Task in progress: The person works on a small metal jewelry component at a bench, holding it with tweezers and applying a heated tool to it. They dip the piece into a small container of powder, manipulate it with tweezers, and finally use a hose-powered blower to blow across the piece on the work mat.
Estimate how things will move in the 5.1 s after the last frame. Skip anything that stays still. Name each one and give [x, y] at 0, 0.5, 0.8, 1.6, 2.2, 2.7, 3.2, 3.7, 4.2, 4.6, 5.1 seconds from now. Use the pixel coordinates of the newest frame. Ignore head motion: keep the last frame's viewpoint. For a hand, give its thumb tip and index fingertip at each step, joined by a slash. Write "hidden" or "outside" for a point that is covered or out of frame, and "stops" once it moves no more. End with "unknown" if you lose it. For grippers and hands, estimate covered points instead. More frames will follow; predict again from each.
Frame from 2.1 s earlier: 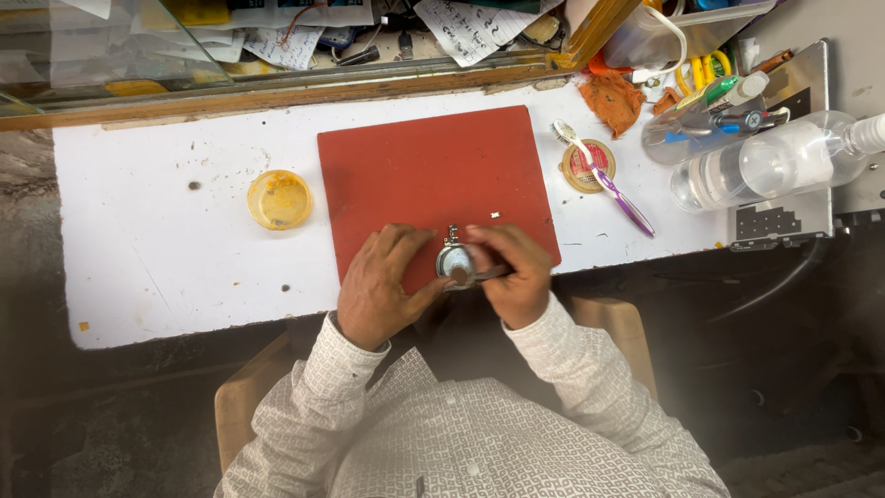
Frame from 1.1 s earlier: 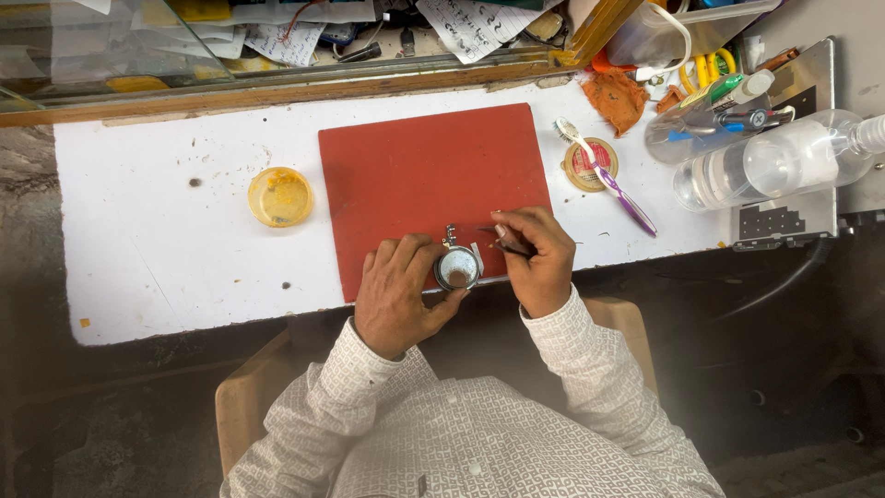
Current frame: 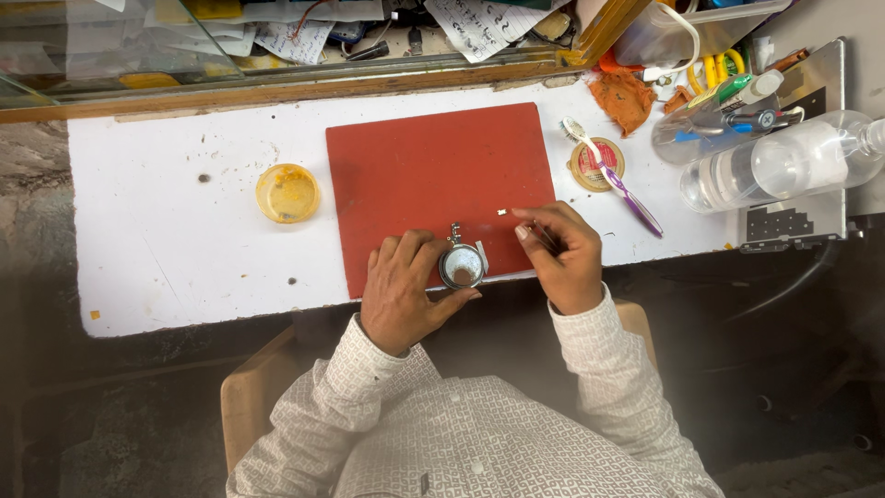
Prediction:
curved metal tweezers: [543, 237] [498, 295] [497, 289] [490, 279] [577, 222] [562, 215] [575, 218] [501, 216] [550, 240] [535, 239] [530, 234]
small thin silver blade: [559, 210] [576, 216] stops
left hand: [474, 298]/[445, 247] [467, 290]/[448, 247] [467, 292]/[447, 248] [468, 290]/[449, 247] [468, 292]/[446, 249] [468, 293]/[446, 249] [470, 294]/[448, 250] [470, 292]/[448, 247] [471, 294]/[449, 249] [472, 293]/[447, 247] [467, 239]/[461, 224]
right hand: [522, 233]/[517, 215] [486, 291]/[473, 240] [490, 275]/[475, 237] [483, 293]/[489, 251] [579, 224]/[577, 207] [555, 212]/[552, 192] [552, 214]/[560, 200] [497, 216]/[502, 203] [547, 253]/[550, 226] [534, 253]/[539, 234] [531, 248]/[535, 231]

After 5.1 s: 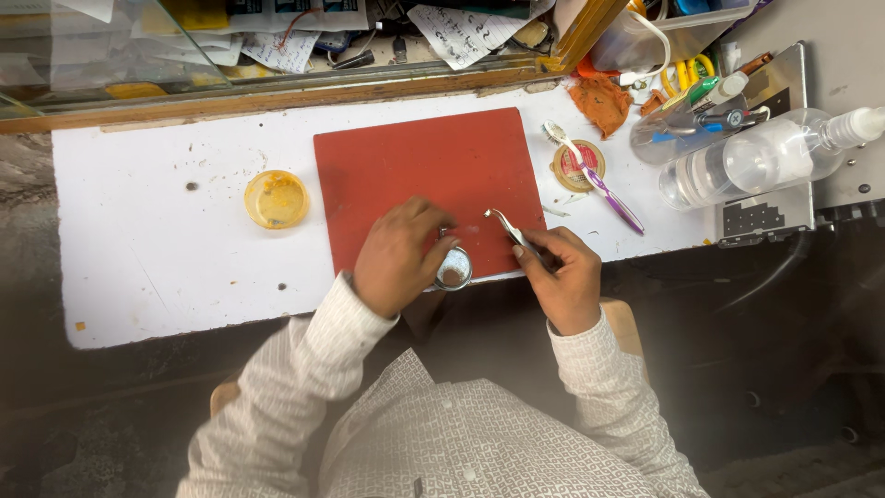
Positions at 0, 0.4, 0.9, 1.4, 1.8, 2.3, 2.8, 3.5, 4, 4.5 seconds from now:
curved metal tweezers: [517, 237] [535, 239] [531, 243] [524, 252] [520, 253] [520, 254] [515, 255] stops
tiny silver metal component: [488, 213] [487, 217] [486, 221] [485, 226] stops
left hand: [455, 243]/[449, 228] [482, 218]/[485, 209] [479, 220]/[470, 213] [473, 227]/[467, 217] [473, 228]/[467, 215] [477, 231]/[471, 210] [471, 222]/[454, 203] [478, 225]/[460, 215] stops
right hand: [519, 250]/[522, 233] [532, 255]/[538, 235] [530, 258]/[537, 239] [529, 266]/[534, 248] [526, 264]/[528, 250] stops

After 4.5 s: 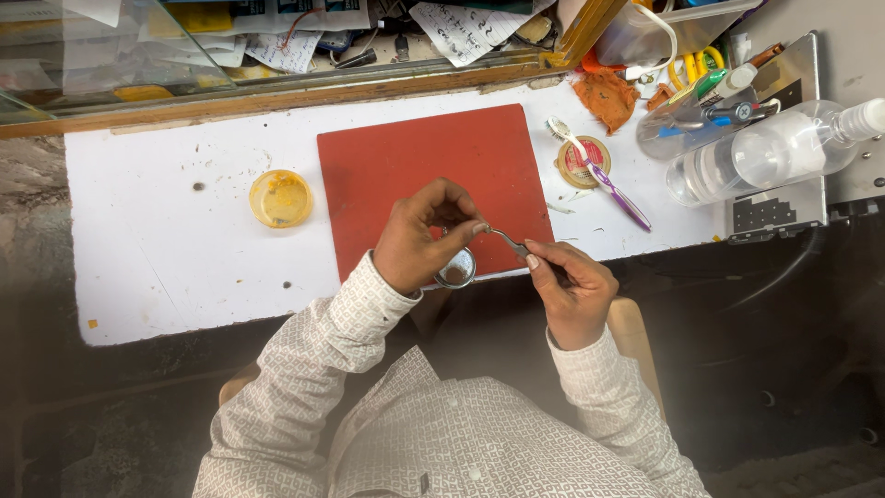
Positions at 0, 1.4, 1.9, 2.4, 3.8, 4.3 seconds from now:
curved metal tweezers: [519, 248] [492, 259] [498, 255] [492, 255] [491, 257] [512, 239]
tiny silver metal component: [487, 227] [457, 234] [459, 234] [450, 234] [447, 233] [459, 229]
left hand: [477, 225]/[465, 214] [464, 246]/[457, 233] [433, 236]/[432, 226] [431, 243]/[432, 233] [433, 245]/[432, 234] [454, 272]/[439, 244]
right hand: [532, 258]/[531, 242] [508, 267]/[502, 261] [514, 261]/[508, 253] [508, 262]/[505, 253] [504, 263]/[500, 254] [524, 255]/[514, 235]

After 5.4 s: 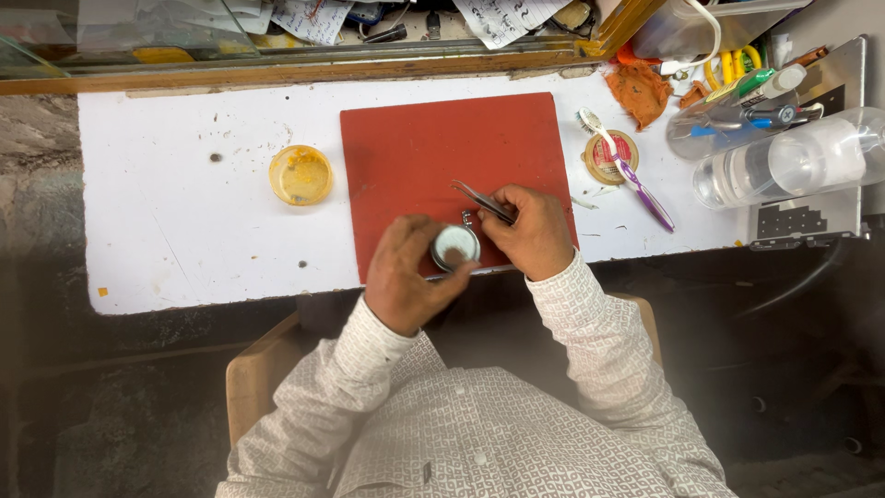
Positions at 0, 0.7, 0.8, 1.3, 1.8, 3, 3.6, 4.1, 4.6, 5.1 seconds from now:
curved metal tweezers: [487, 203] [519, 201] [517, 201] [520, 210] [521, 210] [539, 240] [500, 200] [525, 201] [491, 227] [452, 226]
small round yellow container: [300, 176] [300, 176] [300, 176] [300, 176] [300, 176] [300, 176] [300, 176] [300, 176] [396, 212] [429, 231]
round shiny metal weight: [455, 249] [464, 260] stops
left hand: [467, 265]/[437, 225] [479, 277]/[452, 240] [481, 276]/[453, 241] [480, 283]/[454, 245] [477, 287]/[452, 248] [471, 294]/[459, 234] [472, 296]/[457, 236] [345, 199]/[246, 148] [420, 236]/[354, 176] [447, 253]/[404, 189]
right hand: [483, 213]/[490, 210] [504, 210]/[506, 209] [505, 212]/[506, 211] [505, 220]/[508, 218] [507, 222]/[508, 216] [522, 241]/[526, 232] [497, 205]/[507, 204] [532, 219]/[527, 198] [503, 243]/[509, 222] [473, 233]/[470, 219]

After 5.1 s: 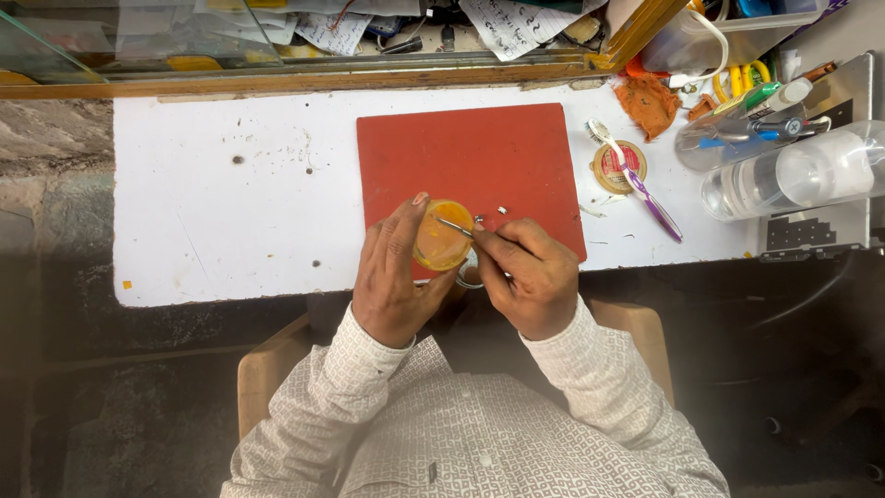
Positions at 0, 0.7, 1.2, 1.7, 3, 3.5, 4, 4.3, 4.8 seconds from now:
curved metal tweezers: [463, 231] [515, 227] [511, 235] [510, 239] outside outside hidden hidden hidden
small round yellow container: [441, 234] [329, 189] [314, 189] stops
black hot air gun with hose: hidden hidden hidden hidden hidden hidden hidden [471, 221] [367, 214]
left hand: [458, 258]/[418, 194] [369, 207]/[289, 166] [355, 206]/[275, 167] [356, 208]/[279, 169] [308, 214]/[252, 183] [262, 244]/[193, 215] [404, 274]/[357, 254] [522, 325]/[552, 312] [467, 267]/[456, 285]
right hand: [484, 239]/[481, 224] [529, 236]/[531, 220] [523, 242]/[522, 235] [525, 243]/[524, 234] outside outside unknown

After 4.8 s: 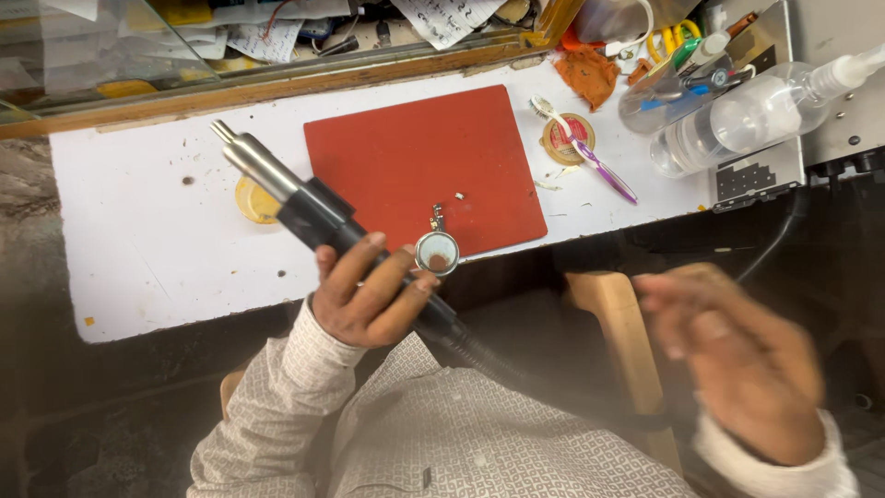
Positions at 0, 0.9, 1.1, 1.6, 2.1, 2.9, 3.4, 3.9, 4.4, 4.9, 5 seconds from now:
curved metal tweezers: hidden [623, 230] [573, 214] [517, 214] [497, 220] [497, 220] [490, 225] [498, 227] [496, 233] stops
tiny silver metal component: [459, 196] [459, 196] [459, 196] [459, 196] [460, 205] [462, 207] [456, 213] stops
black hot air gun with hose: [321, 221] [305, 273] [327, 271] [354, 275] [355, 276] [356, 276] [358, 278] [370, 275] stops
left hand: [431, 260]/[418, 280] [207, 425]/[268, 268] [234, 390]/[309, 266] [276, 382]/[349, 274] [279, 384]/[350, 280] [279, 389]/[351, 279] [289, 388]/[352, 282] [302, 379]/[364, 276] [304, 378]/[363, 275] [305, 384]/[368, 274] [307, 385]/[369, 275]
right hand: [704, 324]/[653, 290] [626, 252]/[623, 233] [577, 230]/[575, 213] [519, 223]/[521, 204] [503, 221]/[502, 205] [501, 224]/[501, 206] [498, 229]/[500, 216] [505, 228]/[508, 219] [505, 238]/[508, 224] [499, 240]/[503, 223] [499, 241]/[501, 221]

